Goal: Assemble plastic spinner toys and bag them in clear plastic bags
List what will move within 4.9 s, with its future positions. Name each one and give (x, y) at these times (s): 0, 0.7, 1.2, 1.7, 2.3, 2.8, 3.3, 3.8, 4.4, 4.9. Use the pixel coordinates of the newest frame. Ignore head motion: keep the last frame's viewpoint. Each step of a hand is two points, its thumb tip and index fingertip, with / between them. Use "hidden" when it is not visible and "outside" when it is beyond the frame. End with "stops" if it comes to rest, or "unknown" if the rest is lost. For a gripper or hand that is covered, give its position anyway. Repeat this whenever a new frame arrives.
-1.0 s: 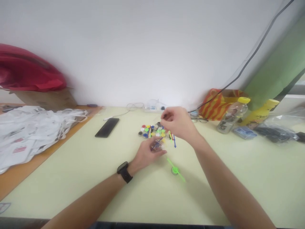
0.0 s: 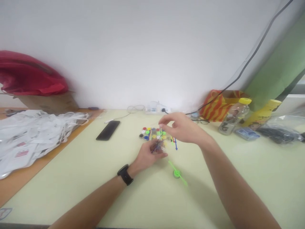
clear plastic bag of spinners: (158, 147) (157, 145) (159, 145) (160, 144) (166, 159) (164, 166) (165, 163) (167, 164) (167, 163) (167, 166)
green spinner toy: (177, 173) (178, 174) (172, 128) (164, 143) (171, 159) (171, 165) (172, 164) (175, 165) (174, 163) (174, 166)
left hand: (167, 154)/(164, 146) (166, 152)/(163, 142) (168, 152)/(163, 149) (168, 150)/(166, 143) (171, 153)/(170, 156) (168, 154)/(168, 154) (163, 146)/(162, 143) (159, 143)/(162, 143) (164, 147)/(162, 142) (165, 146)/(165, 146)
right hand: (164, 127)/(161, 131) (175, 167)/(171, 167) (178, 121)/(179, 121) (171, 126)/(174, 128) (175, 146)/(176, 153) (172, 148)/(173, 152) (176, 146)/(173, 144) (180, 146)/(174, 144) (178, 143)/(174, 142) (175, 147)/(174, 149)

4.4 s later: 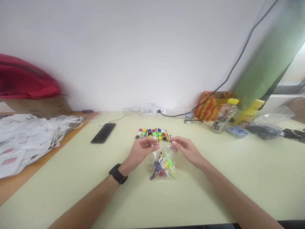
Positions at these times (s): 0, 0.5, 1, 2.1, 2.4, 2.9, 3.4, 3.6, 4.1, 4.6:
green spinner toy: (170, 163) (170, 165) (169, 165) (169, 167) (171, 166) (169, 163) (169, 160) (168, 160) (168, 158) (168, 157)
left hand: (160, 148)/(158, 143) (161, 147)/(160, 147) (160, 147)/(160, 147) (160, 149)/(159, 150) (160, 150)/(159, 150) (156, 147)/(159, 145) (154, 144)/(159, 143) (157, 147)/(158, 144) stops
right hand: (173, 143)/(169, 142) (170, 147)/(169, 149) (171, 142)/(172, 147) (168, 150)/(168, 150) (170, 149)/(169, 149) (173, 148)/(169, 146) (173, 146)/(168, 146) (171, 146)/(167, 145) (170, 145)/(168, 146) (173, 144)/(169, 146)

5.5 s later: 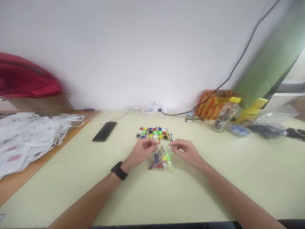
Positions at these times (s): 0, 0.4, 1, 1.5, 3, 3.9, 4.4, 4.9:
clear plastic bag of spinners: (161, 159) (163, 157) (162, 164) (163, 168) (220, 139) stops
green spinner toy: (168, 157) (169, 155) (169, 162) (170, 166) hidden hidden hidden hidden
bunch of colored discs and sticks: (165, 134) (165, 134) (165, 134) (165, 134) (165, 134) (163, 133) (164, 134) (172, 136)
blue plastic disc: hidden hidden hidden hidden (162, 129) (162, 129) (163, 133) (164, 138)
left hand: (159, 146)/(159, 146) (160, 146)/(159, 147) (162, 150)/(162, 153) (165, 154)/(167, 156) (163, 153)/(161, 154) stops
right hand: (171, 147)/(169, 147) (175, 148)/(169, 146) (169, 152)/(170, 156) (170, 154)/(171, 160) (210, 133)/(211, 136) (162, 135)/(159, 128) (163, 134)/(160, 133) (173, 138)/(169, 136)

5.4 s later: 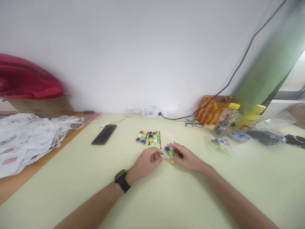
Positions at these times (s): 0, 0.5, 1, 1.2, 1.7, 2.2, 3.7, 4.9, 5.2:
blue plastic disc: (167, 149) (164, 156) (167, 169) (167, 168) (164, 163) (164, 159) (164, 160) (167, 156) (166, 153)
blue plastic stick: hidden (186, 154) (189, 139) (180, 141) (170, 147) (174, 146) (162, 161) (168, 156) (167, 154)
black plastic disc: (181, 155) (188, 150) stops
left hand: (163, 158)/(163, 157) (163, 161)/(168, 159) (169, 177)/(172, 171) (171, 179)/(176, 168) (166, 166)/(165, 163) (167, 165)/(166, 158) (164, 163)/(166, 158) (166, 158)/(166, 155) (165, 156)/(164, 152)
right hand: (172, 157)/(168, 148) (187, 148)/(186, 151) (191, 143)/(192, 146) (182, 143)/(183, 147) (172, 147)/(173, 153) (175, 147)/(178, 151) (170, 160)/(168, 157) (178, 151)/(176, 136) (178, 147)/(187, 163)

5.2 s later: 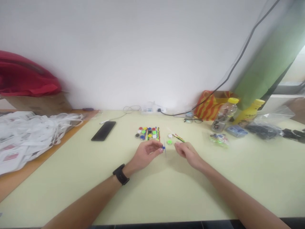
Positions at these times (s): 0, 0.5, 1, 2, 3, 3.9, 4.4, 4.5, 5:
blue plastic disc: (163, 148) (165, 151) (164, 150) (164, 150) (166, 152) (167, 154) (166, 153) stops
left hand: (163, 151)/(163, 147) (165, 154)/(165, 150) (165, 154)/(164, 150) (164, 152)/(163, 150) (166, 155)/(165, 153) (166, 156)/(165, 154) (166, 155)/(165, 154) (165, 154)/(165, 152) (164, 152)/(164, 151)
right hand: (176, 142)/(185, 157) (168, 150)/(171, 155) (169, 148)/(170, 152) (168, 147)/(173, 152) (171, 153)/(173, 151) (171, 154)/(172, 153) (171, 152)/(170, 150) (172, 150)/(168, 143) (170, 148)/(177, 158)

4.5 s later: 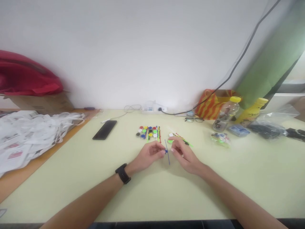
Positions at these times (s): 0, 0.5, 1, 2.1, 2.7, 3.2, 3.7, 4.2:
blue plastic disc: (166, 151) (165, 150) (166, 152) hidden (195, 139) stops
blue plastic stick: (167, 151) (166, 150) (167, 152) (194, 136) (194, 138) stops
right hand: (173, 149)/(169, 142) (170, 147)/(177, 157) (167, 149)/(173, 156) (197, 140)/(200, 142) (195, 138)/(195, 137) (201, 134)/(200, 132) (203, 134)/(199, 131) (199, 141)/(197, 141)

